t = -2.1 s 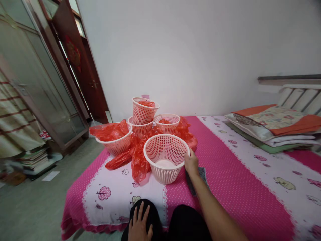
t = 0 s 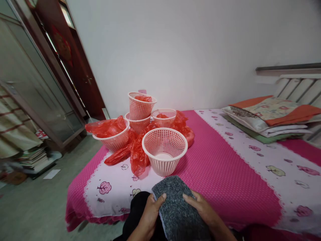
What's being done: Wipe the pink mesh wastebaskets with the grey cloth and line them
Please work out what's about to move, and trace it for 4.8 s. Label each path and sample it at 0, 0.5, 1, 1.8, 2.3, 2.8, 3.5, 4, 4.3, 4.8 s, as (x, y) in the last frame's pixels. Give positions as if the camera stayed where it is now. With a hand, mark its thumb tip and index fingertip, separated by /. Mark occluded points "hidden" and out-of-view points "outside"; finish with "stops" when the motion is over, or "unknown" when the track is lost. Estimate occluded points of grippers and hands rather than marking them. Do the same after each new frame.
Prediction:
empty pink mesh wastebasket: (165, 151) (164, 152) (168, 158) (175, 168) (173, 170) (175, 172) (170, 162) (168, 157) (170, 153) (176, 154)
grey cloth: (179, 209) (200, 157) (180, 159) (154, 145) (174, 143) (194, 165) (186, 151) (186, 170) (185, 180) (162, 158)
left hand: (168, 194)/(171, 190) (144, 147)/(140, 145) unknown
right hand: (182, 195)/(175, 194) (205, 152)/(207, 149) (181, 163)/(176, 158) (153, 155)/(144, 149) (176, 139)/(174, 134) (198, 155)/(198, 154) (187, 147)/(191, 143) (190, 161)/(190, 165) (191, 170)/(192, 174) (159, 162)/(157, 155)

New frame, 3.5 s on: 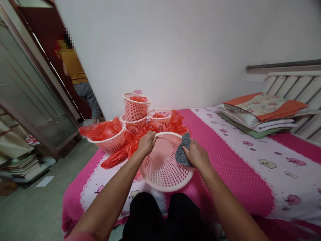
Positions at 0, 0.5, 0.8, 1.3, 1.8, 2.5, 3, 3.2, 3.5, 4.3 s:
empty pink mesh wastebasket: (167, 161) (165, 157) (167, 153) (173, 153) (171, 153) (170, 159) stops
grey cloth: (183, 150) (183, 169) (183, 178) (159, 158) (179, 175) (184, 180) (179, 157) (173, 151) (162, 145) hidden
left hand: (157, 137)/(156, 140) (146, 141)/(147, 144) (147, 141)/(148, 140) (155, 141)/(157, 130) (154, 142)/(156, 130) (153, 146)/(154, 138) (154, 146)/(154, 137) (154, 146)/(154, 137) (154, 144)/(155, 137) (155, 146)/(157, 139)
right hand: (183, 146)/(187, 141) (187, 159)/(187, 163) (188, 168)/(189, 171) (156, 162)/(154, 155) (181, 185)/(169, 171) (188, 176)/(184, 171) (180, 151)/(182, 151) (173, 145)/(175, 146) (159, 144)/(160, 142) unknown

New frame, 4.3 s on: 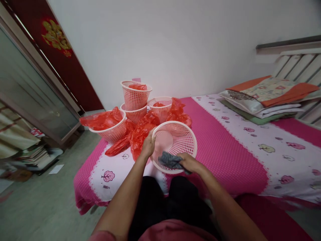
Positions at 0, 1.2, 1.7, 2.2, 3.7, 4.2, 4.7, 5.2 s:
empty pink mesh wastebasket: (173, 147) (173, 147) (175, 151) (173, 151) (174, 149) (173, 149) (175, 149) (180, 144)
grey cloth: hidden (180, 159) (168, 146) (161, 138) hidden (158, 148) (163, 149) (169, 151)
left hand: (156, 134)/(157, 128) (154, 138)/(159, 131) (157, 140)/(163, 132) (156, 140)/(162, 133) (158, 137)/(163, 131) (156, 140)/(161, 130) (156, 140)/(161, 131) (163, 143)/(155, 134)

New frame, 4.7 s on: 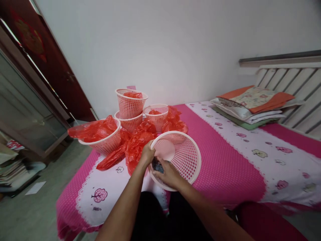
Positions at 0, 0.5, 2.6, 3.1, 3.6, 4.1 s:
empty pink mesh wastebasket: (175, 160) (179, 154) (170, 160) (169, 164) (173, 170) (172, 166)
grey cloth: (161, 159) (168, 162) (166, 167) (164, 170) (161, 173) (158, 177)
left hand: (155, 150)/(160, 141) (162, 154)/(153, 144) (158, 174)/(160, 175) (163, 189)/(162, 183) (162, 194)/(163, 186) (162, 193)/(163, 183)

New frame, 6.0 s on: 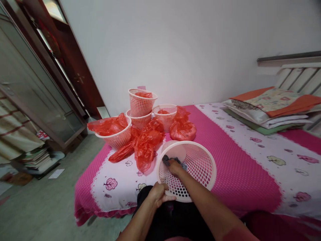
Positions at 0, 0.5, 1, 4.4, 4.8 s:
empty pink mesh wastebasket: (186, 171) (185, 168) (181, 160) (177, 157) hidden
grey cloth: hidden hidden hidden (177, 179) (171, 172)
left hand: (170, 190)/(171, 181) (170, 187)/(171, 180) (171, 179)/(171, 177) (168, 176)/(168, 175) unknown

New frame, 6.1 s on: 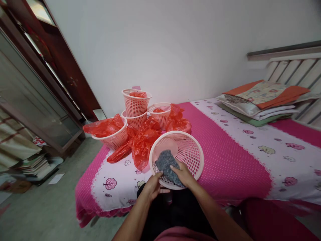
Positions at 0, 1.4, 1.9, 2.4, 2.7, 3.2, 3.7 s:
empty pink mesh wastebasket: (176, 159) (177, 162) (176, 161) (177, 157) (180, 159) (176, 156) (173, 153)
grey cloth: (168, 166) (169, 158) (169, 164) (171, 173) (172, 178) (168, 171) (186, 152)
left hand: (165, 171)/(167, 174) (165, 179)/(165, 174) (164, 179)/(164, 173) (162, 169)/(166, 173) (163, 167)/(170, 173) (162, 166)/(168, 171) (170, 176)/(168, 172)
right hand: (170, 165)/(167, 159) (172, 169)/(169, 164) (171, 173)/(167, 173) unknown

